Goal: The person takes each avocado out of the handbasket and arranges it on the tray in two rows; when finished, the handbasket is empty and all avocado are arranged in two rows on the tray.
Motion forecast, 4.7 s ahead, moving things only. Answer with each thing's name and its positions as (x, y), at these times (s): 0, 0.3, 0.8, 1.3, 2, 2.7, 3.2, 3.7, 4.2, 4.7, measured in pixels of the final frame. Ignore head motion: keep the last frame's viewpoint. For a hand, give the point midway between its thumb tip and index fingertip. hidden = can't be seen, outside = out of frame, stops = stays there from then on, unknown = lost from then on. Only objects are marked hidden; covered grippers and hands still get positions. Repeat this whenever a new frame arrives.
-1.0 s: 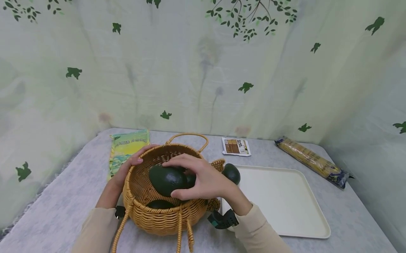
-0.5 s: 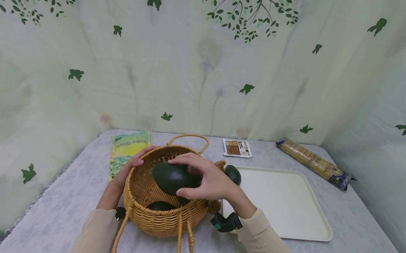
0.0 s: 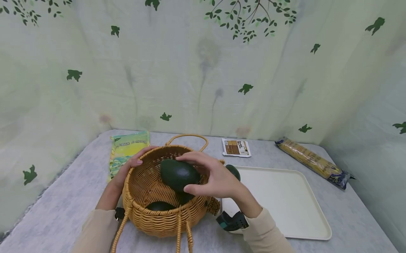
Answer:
dark green avocado: (180, 175) (186, 174) (200, 166) (216, 158) (228, 156) (245, 161) (250, 166) (252, 169) (252, 172) (252, 176)
right hand: (176, 173) (181, 172) (196, 164) (209, 155) (220, 154) (236, 159) (242, 162) (243, 166) (243, 169) (243, 172)

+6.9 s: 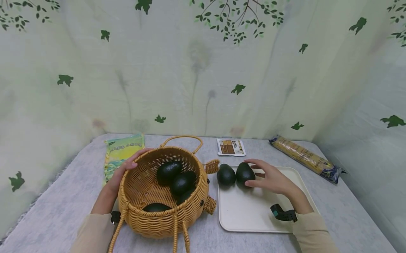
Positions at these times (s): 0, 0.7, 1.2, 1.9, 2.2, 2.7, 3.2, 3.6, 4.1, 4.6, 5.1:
right hand: (240, 172) (236, 162) (223, 158) (204, 155) (196, 155) (184, 156) (173, 156) (163, 155) (154, 160) (145, 165) (142, 167)

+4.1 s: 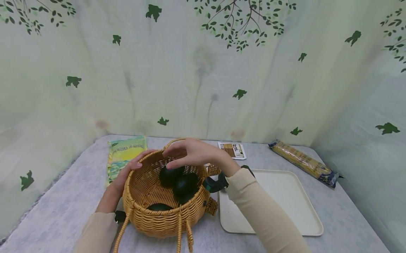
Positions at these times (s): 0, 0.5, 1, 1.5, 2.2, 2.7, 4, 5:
dark green avocado: (171, 175) (171, 175) (171, 175) (171, 175) (165, 178) (165, 179) (160, 195) (156, 195)
right hand: (159, 161) (150, 165) (147, 168) (148, 171) (151, 176) (151, 179) (149, 189) (147, 190)

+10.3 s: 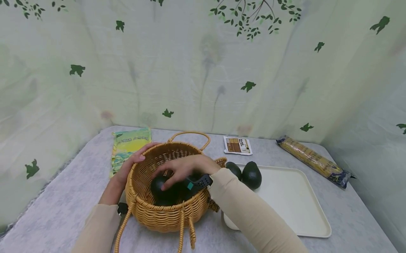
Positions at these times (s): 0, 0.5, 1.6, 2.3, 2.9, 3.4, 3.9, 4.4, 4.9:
dark green avocado: (163, 188) (164, 187) (166, 185) (166, 184) (160, 183) (156, 179) (158, 165) (176, 154) (206, 158)
right hand: (151, 183) (152, 183) (153, 185) (154, 184) (147, 176) (145, 172) (150, 159) (172, 151) (203, 156)

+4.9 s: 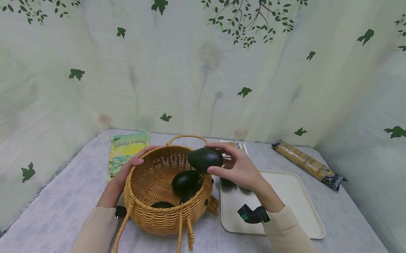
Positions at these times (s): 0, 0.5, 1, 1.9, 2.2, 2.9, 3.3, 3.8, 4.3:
dark green avocado: (205, 160) (238, 162) (260, 159) (267, 174) (267, 177) (268, 180) (268, 180) (266, 183) (266, 183)
right hand: (202, 158) (235, 162) (253, 157) (258, 170) (259, 172) (258, 170) (259, 167) (252, 157) (217, 150)

